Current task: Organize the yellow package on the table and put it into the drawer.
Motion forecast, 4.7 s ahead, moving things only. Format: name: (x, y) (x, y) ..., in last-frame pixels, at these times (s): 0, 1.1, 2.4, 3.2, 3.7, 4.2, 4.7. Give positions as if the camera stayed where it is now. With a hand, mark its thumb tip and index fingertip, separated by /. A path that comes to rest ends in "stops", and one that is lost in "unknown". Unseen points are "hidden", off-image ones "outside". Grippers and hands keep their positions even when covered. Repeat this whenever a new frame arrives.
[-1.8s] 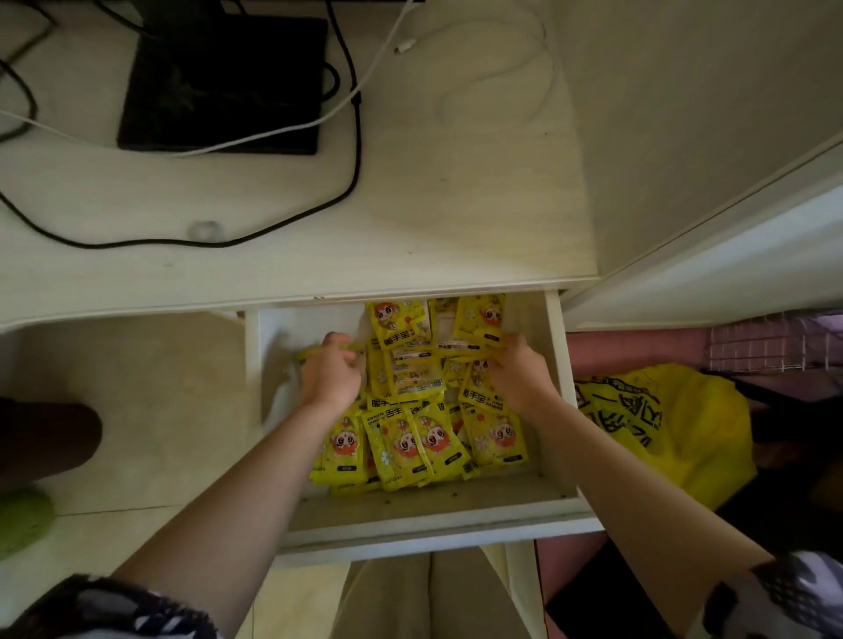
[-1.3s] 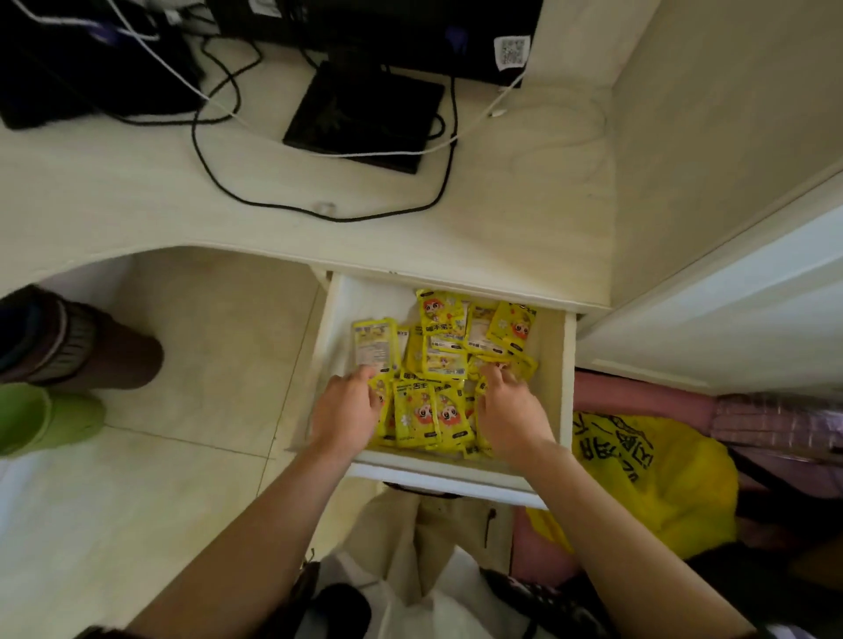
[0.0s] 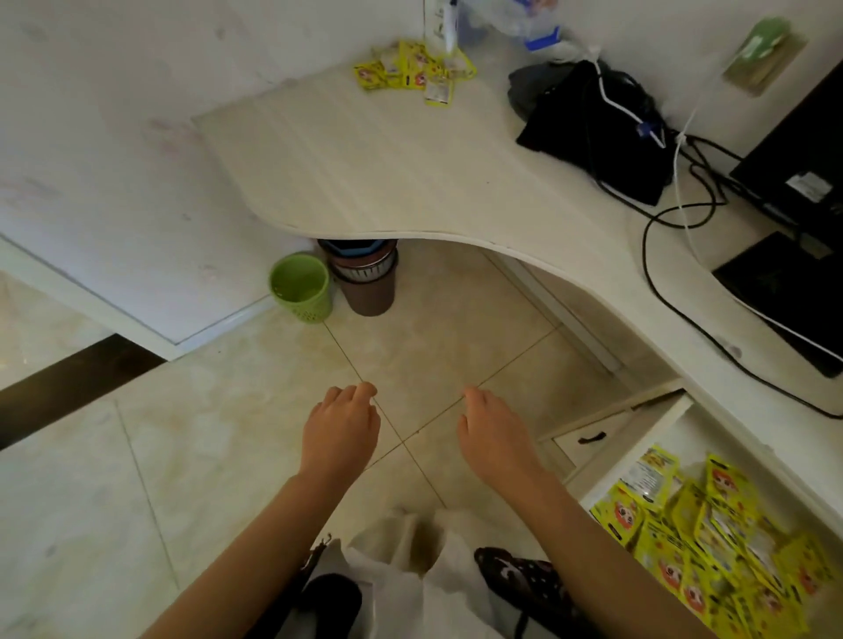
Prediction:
bunch of yellow packets: (370, 75) (370, 75) (370, 75) (371, 82) (370, 86) (382, 41) (414, 43)
bunch of yellow packets: (439, 90) (439, 90) (439, 90) (435, 99) (435, 101) (449, 50) (447, 46)
left hand: (370, 404)/(372, 389) (370, 164)/(371, 163) (365, 76)/(353, 75) (364, 89)/(355, 82) (377, 90)/(349, 90) (390, 54)/(381, 47) (408, 48)/(403, 47)
right hand: (465, 408)/(464, 389) (438, 156)/(438, 155) (438, 81)/(454, 81) (426, 96)/(448, 85) (427, 97)/(440, 82) (453, 51)/(456, 55) (450, 48)/(455, 48)

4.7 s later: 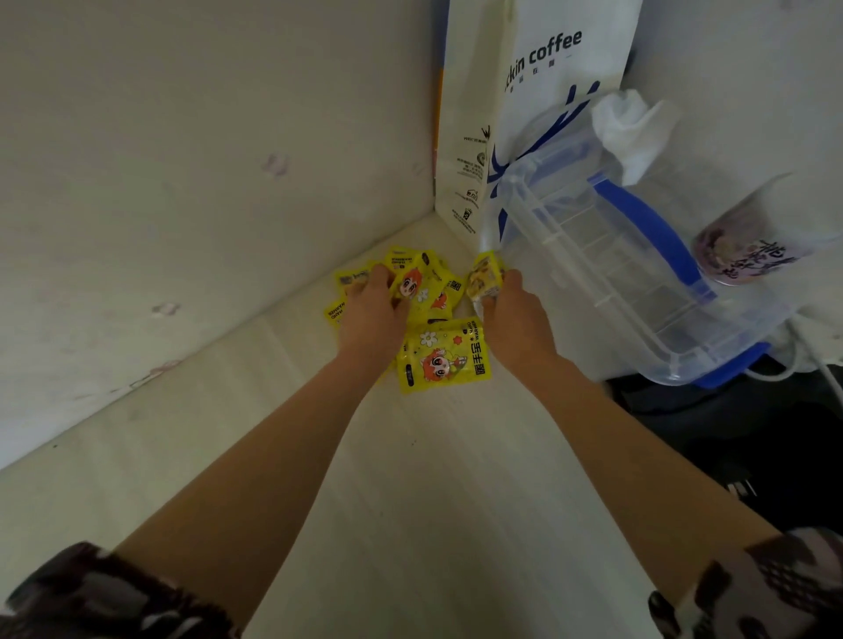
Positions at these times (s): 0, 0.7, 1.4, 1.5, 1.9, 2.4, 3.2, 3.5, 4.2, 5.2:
bunch of yellow packets: (415, 290) (427, 296) (413, 305) (392, 318) (363, 349) (390, 320) (350, 433) (348, 491) outside outside
bunch of yellow packets: (485, 283) (488, 330) (489, 316) (487, 316) (452, 391) (431, 402) (444, 432) (468, 495) outside outside
left hand: (404, 297)/(392, 287) (421, 291)/(396, 291) (421, 299)/(384, 280) (396, 313)/(363, 291) (363, 353)/(347, 328) (388, 313)/(374, 286) (347, 423)/(324, 403) (334, 484)/(316, 462) outside outside
right hand: (492, 297)/(501, 285) (500, 330)/(512, 324) (501, 317)/(506, 306) (500, 318)/(505, 310) (459, 384)/(460, 352) (440, 389)/(440, 364) (455, 424)/(458, 403) (473, 491)/(484, 479) outside outside

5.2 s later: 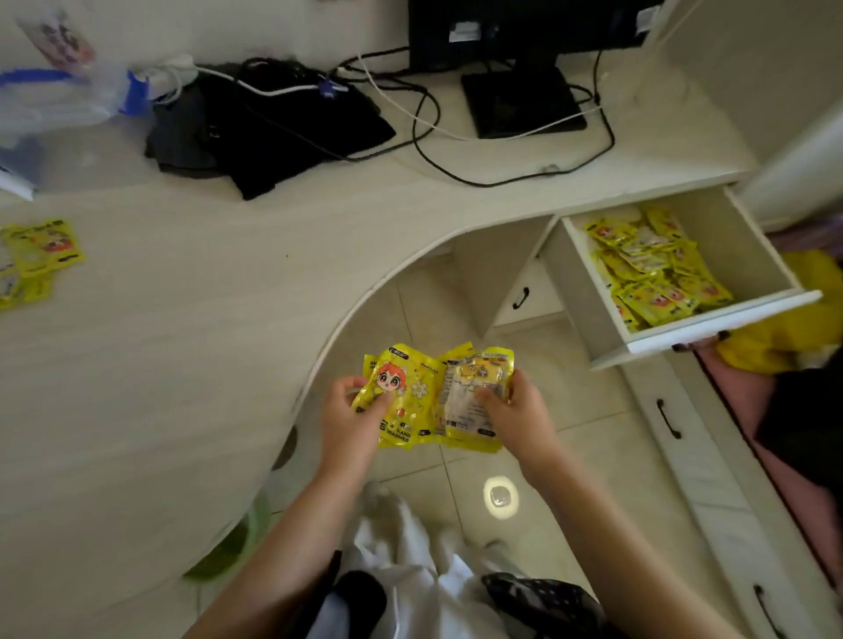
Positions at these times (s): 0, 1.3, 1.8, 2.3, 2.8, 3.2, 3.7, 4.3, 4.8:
bunch of yellow packets: (402, 393) (716, 315) (713, 274) (664, 271) (591, 243) (583, 247) stops
bunch of yellow packets: (474, 398) (778, 351) (772, 290) (723, 257) (623, 241) (610, 244) stops
left hand: (392, 393)/(371, 380) (713, 311)/(698, 299) (714, 265)/(686, 264) (663, 268)/(643, 274) (595, 243)/(573, 248) (585, 255)/(565, 256) (630, 258)/(605, 252) (699, 316)/(679, 310) (661, 432)/(640, 427)
right hand: (481, 387)/(483, 379) (816, 336)/(817, 332) (807, 269)/(802, 273) (748, 236)/(742, 238) (639, 218)/(636, 226) (654, 229)/(637, 229) (697, 233)/(683, 235) (737, 274)/(714, 271) (676, 367)/(652, 365)

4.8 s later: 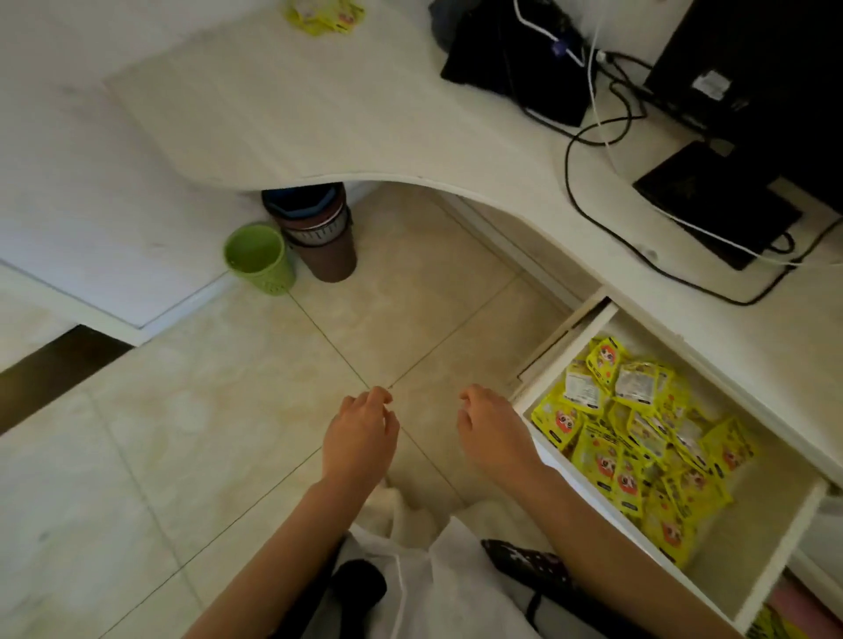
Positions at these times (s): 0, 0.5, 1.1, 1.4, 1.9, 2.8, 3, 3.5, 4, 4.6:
bunch of yellow packets: (342, 16) (342, 16) (342, 16) (342, 16) (342, 16) (342, 16) (339, 15) (358, 25) outside outside
left hand: (388, 404)/(389, 392) (270, 317)/(275, 310) (275, 176)/(278, 179) (271, 121)/(274, 124) (255, 51)/(258, 58) outside/(284, 9) outside/(286, 14) (293, 17)/(282, 16) (290, 7)/(290, 7) (298, 4)/outside
right hand: (464, 405)/(462, 393) (351, 298)/(355, 292) (342, 146)/(345, 150) (338, 91)/(341, 92) (331, 38)/(337, 42) (335, 2)/(362, 14) (327, 11)/(359, 9) (352, 24)/(369, 15) outside outside

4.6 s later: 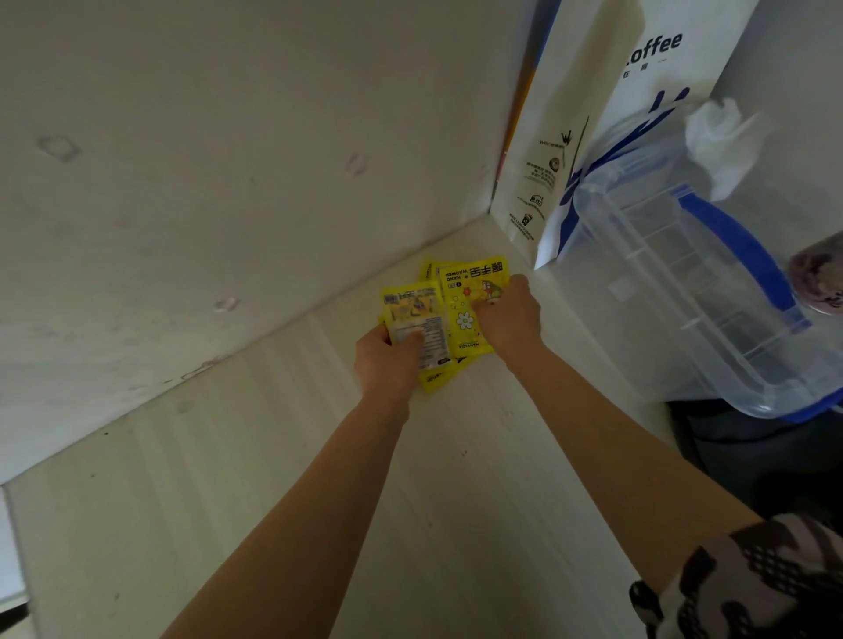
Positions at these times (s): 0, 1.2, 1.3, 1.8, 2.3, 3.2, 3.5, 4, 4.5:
bunch of yellow packets: (416, 327) (416, 290) (415, 293) (409, 373) (391, 563) outside outside outside hidden
bunch of yellow packets: (476, 304) (476, 293) (477, 294) (499, 372) (529, 563) outside outside outside hidden
left hand: (415, 331)/(416, 323) (416, 292)/(392, 268) (414, 295)/(396, 273) (396, 370)/(383, 343) (377, 570)/(357, 540) outside outside outside unknown
right hand: (474, 296)/(496, 290) (479, 288)/(496, 277) (479, 289)/(497, 277) (510, 364)/(527, 350) (530, 548)/(551, 532) outside outside outside unknown

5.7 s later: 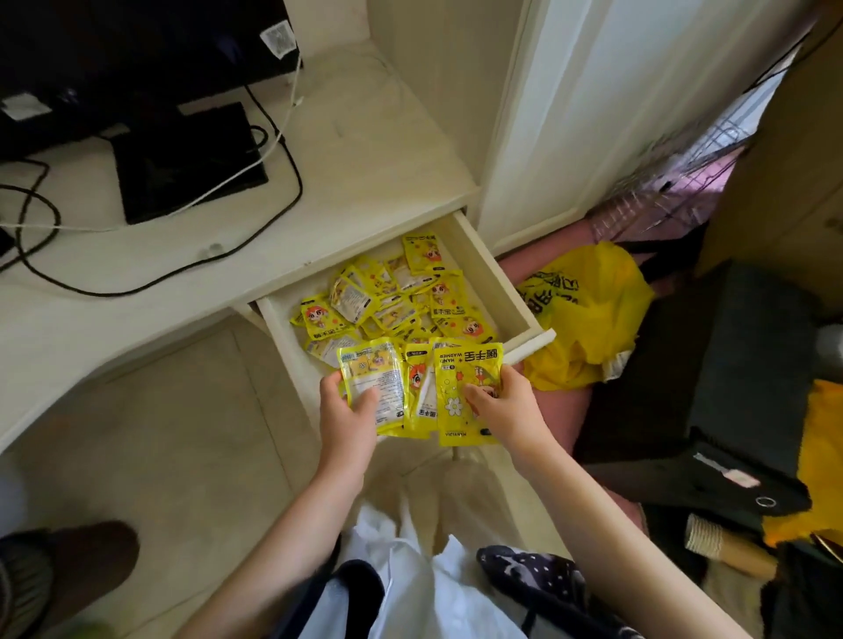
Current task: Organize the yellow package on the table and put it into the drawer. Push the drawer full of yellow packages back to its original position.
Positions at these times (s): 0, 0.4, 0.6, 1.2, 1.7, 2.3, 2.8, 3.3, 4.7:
white wooden drawer: (402, 323) (402, 323) (402, 323) (402, 323) (402, 323) (402, 323) (404, 318) (402, 319) (372, 286)
bunch of yellow packets: (374, 385) (378, 348) (372, 343) (372, 347) (372, 350) (372, 350) (372, 350) (372, 350) hidden
bunch of yellow packets: (464, 391) (452, 333) (433, 321) (434, 315) (438, 312) (438, 312) (438, 312) (438, 312) hidden
left hand: (374, 387)/(348, 371) (385, 346)/(355, 347) (373, 341)/(347, 342) (365, 349)/(349, 349) (359, 369)/(351, 364) (384, 445)/(391, 447) (375, 436)/(375, 436) (374, 434)/(376, 432) (310, 294)/(306, 297)
right hand: (465, 384)/(467, 370) (452, 320)/(461, 320) (433, 310)/(438, 303) (444, 303)/(439, 286) (453, 299)/(444, 292) (491, 377)/(488, 385) (503, 359)/(504, 363) (513, 361)/(501, 357) (434, 242)/(429, 247)

